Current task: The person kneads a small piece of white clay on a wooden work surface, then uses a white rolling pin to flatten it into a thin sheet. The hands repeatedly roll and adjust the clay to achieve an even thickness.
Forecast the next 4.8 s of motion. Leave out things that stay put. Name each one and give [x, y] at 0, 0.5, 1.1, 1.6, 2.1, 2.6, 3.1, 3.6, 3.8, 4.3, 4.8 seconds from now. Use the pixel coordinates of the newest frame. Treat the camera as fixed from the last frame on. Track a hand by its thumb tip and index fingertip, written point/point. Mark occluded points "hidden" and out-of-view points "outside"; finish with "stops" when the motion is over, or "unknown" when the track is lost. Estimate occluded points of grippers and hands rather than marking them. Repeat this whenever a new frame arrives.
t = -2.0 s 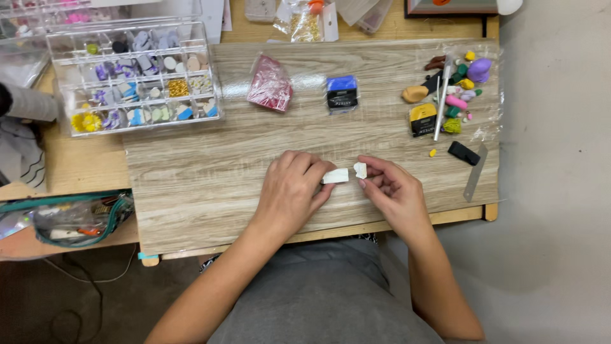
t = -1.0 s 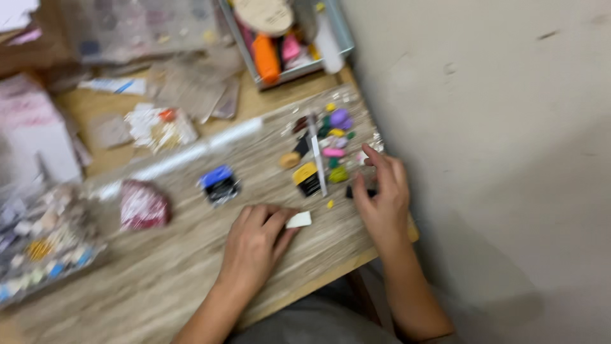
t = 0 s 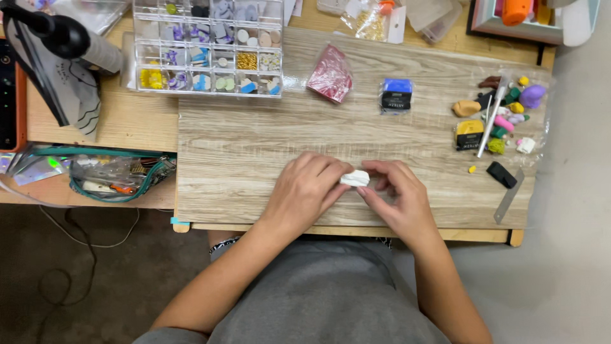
white clay piece: [354, 178] [358, 178] [356, 171] [364, 169] [350, 175] [361, 171] [363, 175] [356, 181] [350, 177] [349, 177] [347, 181]
left hand: [347, 184]/[347, 170] [353, 186]/[350, 170] [348, 166]/[358, 183] [344, 183]/[340, 160] [331, 179]/[332, 177] [350, 174]/[351, 167] [357, 190]/[360, 166] [350, 189]/[351, 172] [353, 192]/[343, 172] [345, 191]/[344, 171] [344, 187]/[345, 171]
right hand: [359, 187]/[365, 167] [362, 185]/[363, 170] [393, 189]/[374, 145] [360, 179]/[366, 157] [347, 167]/[345, 143] [371, 180]/[369, 169] [374, 184]/[372, 169] [377, 183]/[375, 167] [366, 187]/[365, 176] [360, 185]/[361, 172] [347, 192]/[358, 175]

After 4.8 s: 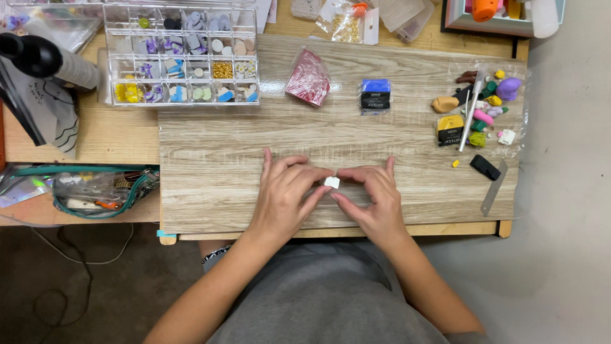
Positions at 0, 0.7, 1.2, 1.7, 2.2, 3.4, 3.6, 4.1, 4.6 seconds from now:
white clay piece: [331, 183] [342, 185] [343, 185] [344, 189] [343, 187] [332, 186] stops
right hand: [332, 193]/[342, 176] [343, 191]/[346, 179] [343, 191]/[346, 182] [351, 190]/[352, 180] [358, 186]/[359, 174] [377, 167]/[374, 156] [375, 170]/[372, 161] [345, 192]/[344, 176] [336, 188]/[338, 183]

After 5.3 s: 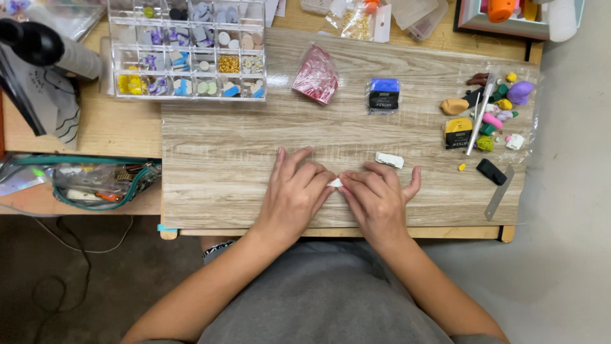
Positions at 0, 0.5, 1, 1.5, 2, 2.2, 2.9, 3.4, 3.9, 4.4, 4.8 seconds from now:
white clay piece: [335, 183] [335, 183] [334, 187] [336, 189] [337, 189] [339, 189] [346, 183] [345, 186] [347, 182] [340, 189] [335, 197]
left hand: [334, 186]/[332, 176] [326, 188]/[324, 177] [330, 192]/[328, 178] [333, 194]/[332, 180] [334, 192]/[334, 180] [337, 192]/[336, 180] [340, 180]/[334, 174] [342, 190]/[344, 176] [343, 188]/[345, 172] [339, 194]/[339, 182] [345, 207]/[337, 192]
right hand: [343, 187]/[342, 182] [340, 189]/[342, 179] [338, 194]/[341, 185] [341, 197]/[344, 188] [341, 195]/[347, 190] [342, 195]/[350, 190] [348, 191]/[352, 178] [346, 191]/[350, 183] [350, 189]/[353, 180] [341, 196]/[344, 179] [338, 199]/[337, 184]

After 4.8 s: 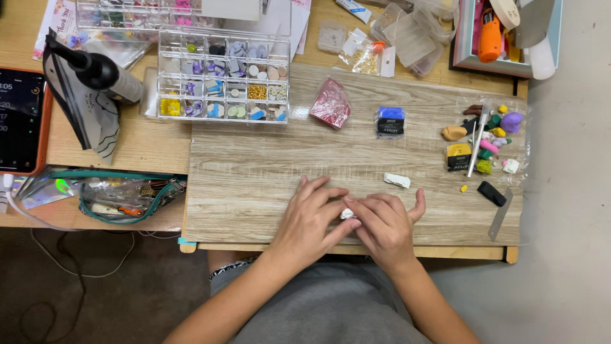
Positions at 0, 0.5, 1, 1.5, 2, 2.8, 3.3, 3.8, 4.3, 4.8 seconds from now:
white clay piece: [347, 214] [348, 213] [354, 219] [362, 217] [365, 220] [368, 208] [351, 207] [348, 205] hidden hidden
left hand: [356, 224]/[348, 209] [345, 212]/[341, 209] [350, 215]/[343, 204] [343, 211]/[340, 206] [340, 203]/[338, 201] [339, 203]/[338, 202] [333, 205]/[333, 203] [330, 204]/[329, 201] [321, 199]/[321, 194] [311, 195]/[315, 183]
right hand: [349, 216]/[348, 202] [342, 216]/[341, 193] [356, 222]/[354, 224] [356, 221]/[356, 222] [368, 216]/[364, 225] [367, 212]/[355, 204] [347, 209]/[339, 197] [349, 205]/[341, 187] [342, 217]/[328, 194] [332, 234]/[333, 197]

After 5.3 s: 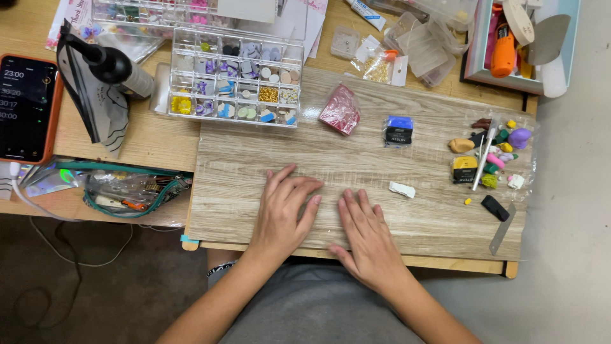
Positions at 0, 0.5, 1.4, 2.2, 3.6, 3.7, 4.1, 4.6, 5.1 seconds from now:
white clay piece: hidden [346, 217] [345, 209] [324, 199] [342, 220] [341, 219] [324, 211] [317, 229] [340, 222]
left hand: [319, 197]/[322, 185] [314, 197]/[321, 186] [339, 213]/[337, 207] [320, 205]/[317, 196] [341, 220]/[334, 223] [340, 220]/[331, 222] [323, 211]/[319, 206] [316, 231]/[311, 227] [339, 216]/[336, 205]
right hand: [328, 247]/[337, 202] [347, 226]/[346, 201] [350, 221]/[348, 209] [344, 215]/[343, 198] [344, 229]/[344, 225] [343, 228]/[343, 225] [328, 217]/[328, 213] [321, 235]/[321, 230] [358, 220]/[354, 205]

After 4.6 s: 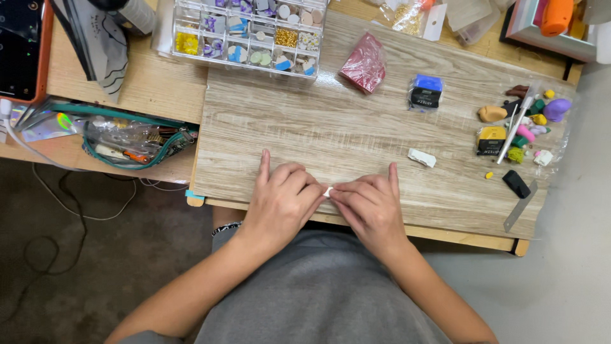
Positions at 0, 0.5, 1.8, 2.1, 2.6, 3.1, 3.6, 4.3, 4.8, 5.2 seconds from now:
white clay piece: [328, 192] [350, 185] hidden hidden hidden hidden hidden [358, 172] stops
white clay strip: [422, 158] [422, 158] [456, 172] stops
white rolling pin: [604, 46] [604, 46] [604, 46] [604, 46] [604, 46] outside outside [415, 167] [417, 168] [362, 196]
left hand: [326, 194]/[322, 190] [353, 180]/[349, 169] [415, 176]/[421, 166] [414, 176]/[401, 174] [405, 167]/[399, 163] [591, 38]/outside [582, 33]/[610, 3] [377, 172]/[359, 114] [367, 201]/[373, 162] [347, 178]/[340, 131]
right hand: [332, 198]/[332, 194] [373, 185]/[369, 170] [453, 179]/[470, 164] [425, 184]/[426, 186] [418, 174]/[417, 171] [569, 63]/outside outside [430, 209]/[437, 181] [422, 202]/[428, 184] [373, 207]/[377, 187]

